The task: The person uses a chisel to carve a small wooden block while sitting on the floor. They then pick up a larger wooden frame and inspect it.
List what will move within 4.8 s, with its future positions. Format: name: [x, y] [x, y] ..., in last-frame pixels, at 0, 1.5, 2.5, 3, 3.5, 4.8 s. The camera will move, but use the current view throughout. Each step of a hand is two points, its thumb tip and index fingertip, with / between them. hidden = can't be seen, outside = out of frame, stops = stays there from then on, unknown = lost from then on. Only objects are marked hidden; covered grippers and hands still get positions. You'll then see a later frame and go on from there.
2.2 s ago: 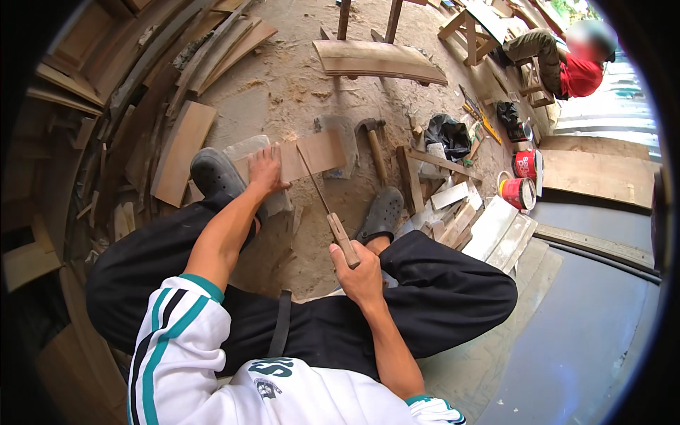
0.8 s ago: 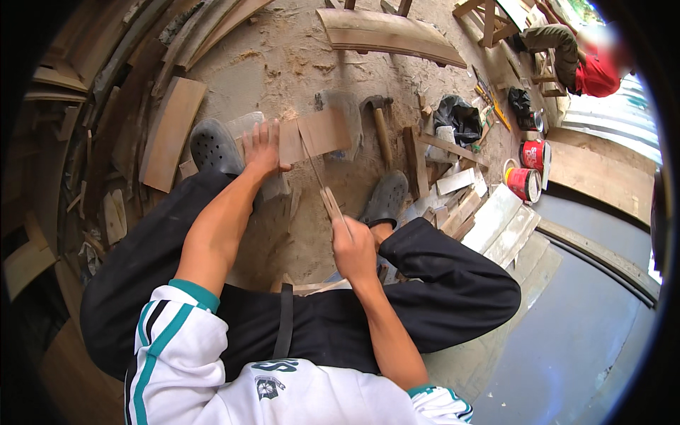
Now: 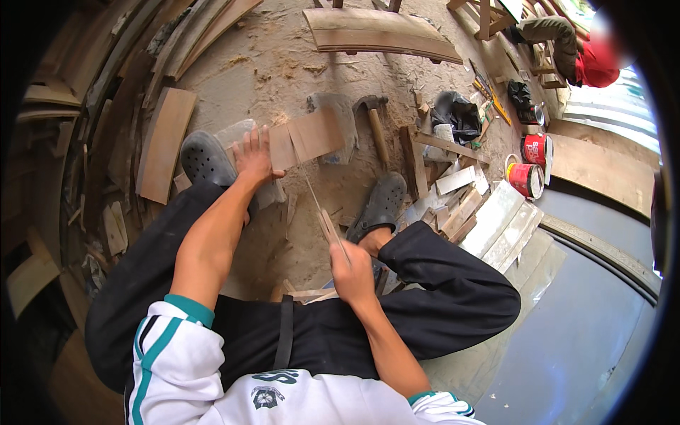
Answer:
hand saw with wooden handle: [320, 209] [313, 192] [322, 232] [326, 212] [312, 181] [324, 212]
right hand: [332, 240]/[333, 250] [328, 224]/[328, 235] [336, 269]/[337, 277] [339, 244]/[341, 253] [323, 216]/[323, 224] [337, 247]/[336, 254]

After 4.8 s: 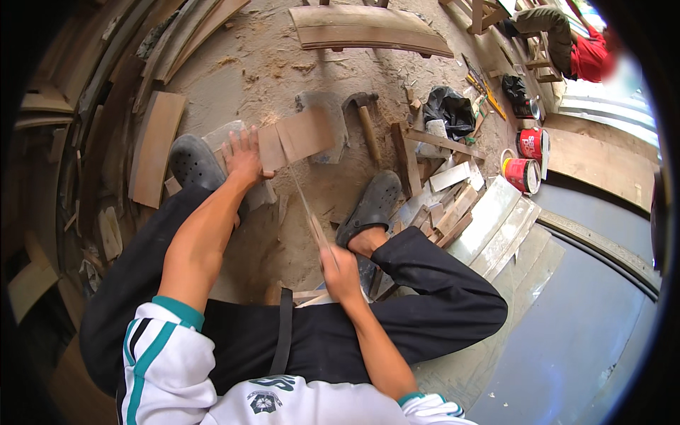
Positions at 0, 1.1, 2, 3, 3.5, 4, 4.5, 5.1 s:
hand saw with wooden handle: [309, 216] [302, 190] [311, 212] [316, 221] [300, 182] [305, 197] [307, 201] [312, 203]
right hand: [323, 252]/[322, 259] [314, 229]/[316, 238] [326, 247]/[329, 255] [330, 254]/[332, 259] [312, 221]/[315, 229] [318, 234]/[321, 241] [307, 249]/[322, 250] [338, 237]/[335, 259]

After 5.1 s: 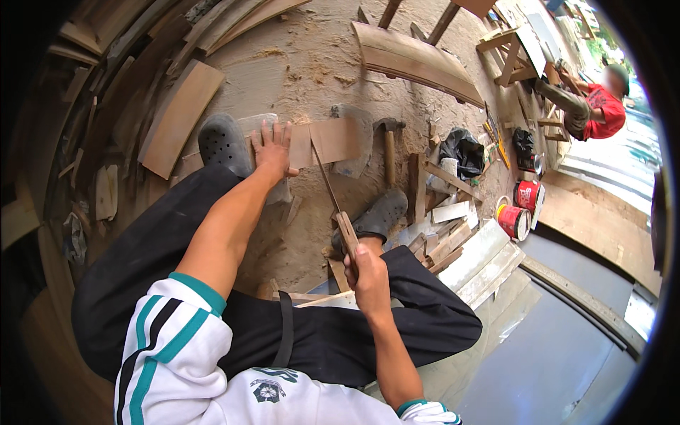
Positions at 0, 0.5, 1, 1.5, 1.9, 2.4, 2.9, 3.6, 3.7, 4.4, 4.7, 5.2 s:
hand saw with wooden handle: [339, 211] [337, 215] [337, 212] [328, 194] [329, 198] [332, 217] [338, 236] [329, 210] [335, 239] [334, 210] [335, 233] [333, 219]
right hand: [359, 247]/[348, 266] [356, 249]/[349, 265] [348, 251]/[345, 263] [338, 228]/[335, 239] [341, 230]/[337, 246] [343, 256]/[342, 267] [353, 275]/[347, 290] [340, 247]/[334, 260] [347, 278]/[343, 293] [345, 249]/[342, 258] [349, 271]/[342, 284] [340, 256]/[338, 264]

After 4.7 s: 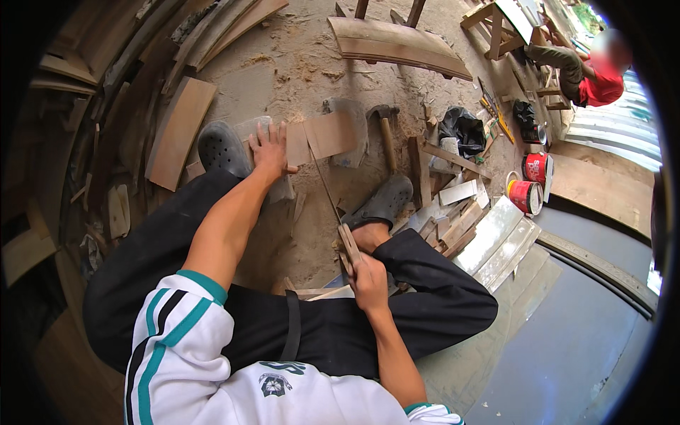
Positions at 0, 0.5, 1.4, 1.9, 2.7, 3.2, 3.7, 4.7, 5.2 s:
hand saw with wooden handle: [340, 223] [337, 210] [334, 195] [336, 218] [333, 208] [334, 215] [338, 228] [328, 199] [320, 183]
right hand: [357, 259]/[351, 273] [347, 246]/[347, 254] [347, 228]/[345, 242] [351, 256]/[347, 268] [339, 244]/[348, 254] [338, 253]/[345, 260] [340, 263]/[344, 266] [330, 235]/[334, 237] [319, 212]/[326, 222]

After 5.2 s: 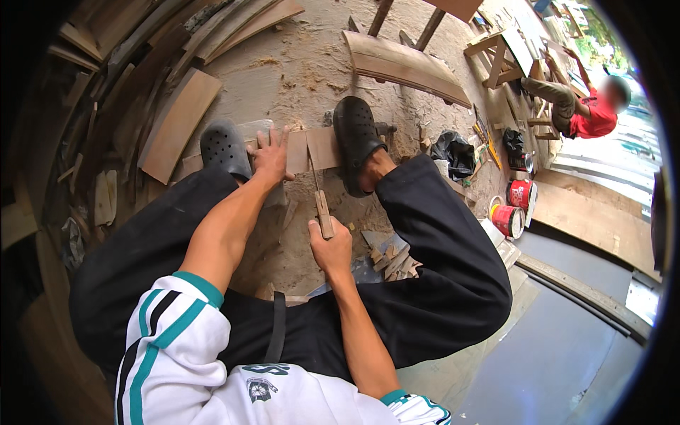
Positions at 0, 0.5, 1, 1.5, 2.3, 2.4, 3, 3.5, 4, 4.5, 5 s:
hand saw with wooden handle: [318, 191] [333, 199] [327, 210] [323, 213] [322, 224] [321, 226] [316, 206] [320, 228] [316, 200] [318, 216] [317, 237]
left hand: [290, 179]/[286, 126] [292, 180]/[287, 129] [292, 185]/[286, 136] [285, 184]/[285, 148] [283, 186]/[282, 145] [283, 187]/[282, 147] [283, 187]/[282, 145] [284, 183]/[285, 145] [279, 172]/[284, 144] [277, 167]/[282, 143] [275, 168]/[280, 144]
right hand: [315, 220]/[320, 230] [344, 232]/[344, 248] [331, 240]/[331, 249] [322, 240]/[321, 251] [320, 252]/[321, 260] [320, 255]/[321, 262] [318, 231]/[311, 247] [325, 247]/[319, 265] [321, 222]/[315, 244] [322, 243]/[316, 264] [319, 257]/[314, 276]

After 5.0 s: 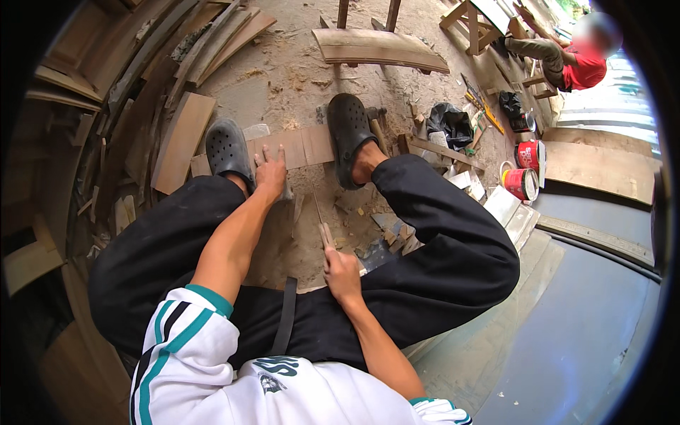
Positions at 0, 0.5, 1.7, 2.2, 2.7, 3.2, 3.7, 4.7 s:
hand saw with wooden handle: [322, 223] [321, 186] [321, 189] [313, 185] [318, 226] [321, 210] [315, 193] [325, 228]
left hand: [278, 170]/[280, 147] [292, 172]/[285, 147] [294, 169]/[283, 147] unknown
right hand: [326, 242]/[325, 261] [321, 214]/[319, 229] [330, 210]/[324, 236] [319, 213]/[320, 225] [320, 244]/[321, 251] [325, 231]/[323, 246] [322, 214]/[321, 233] [329, 255]/[329, 252]

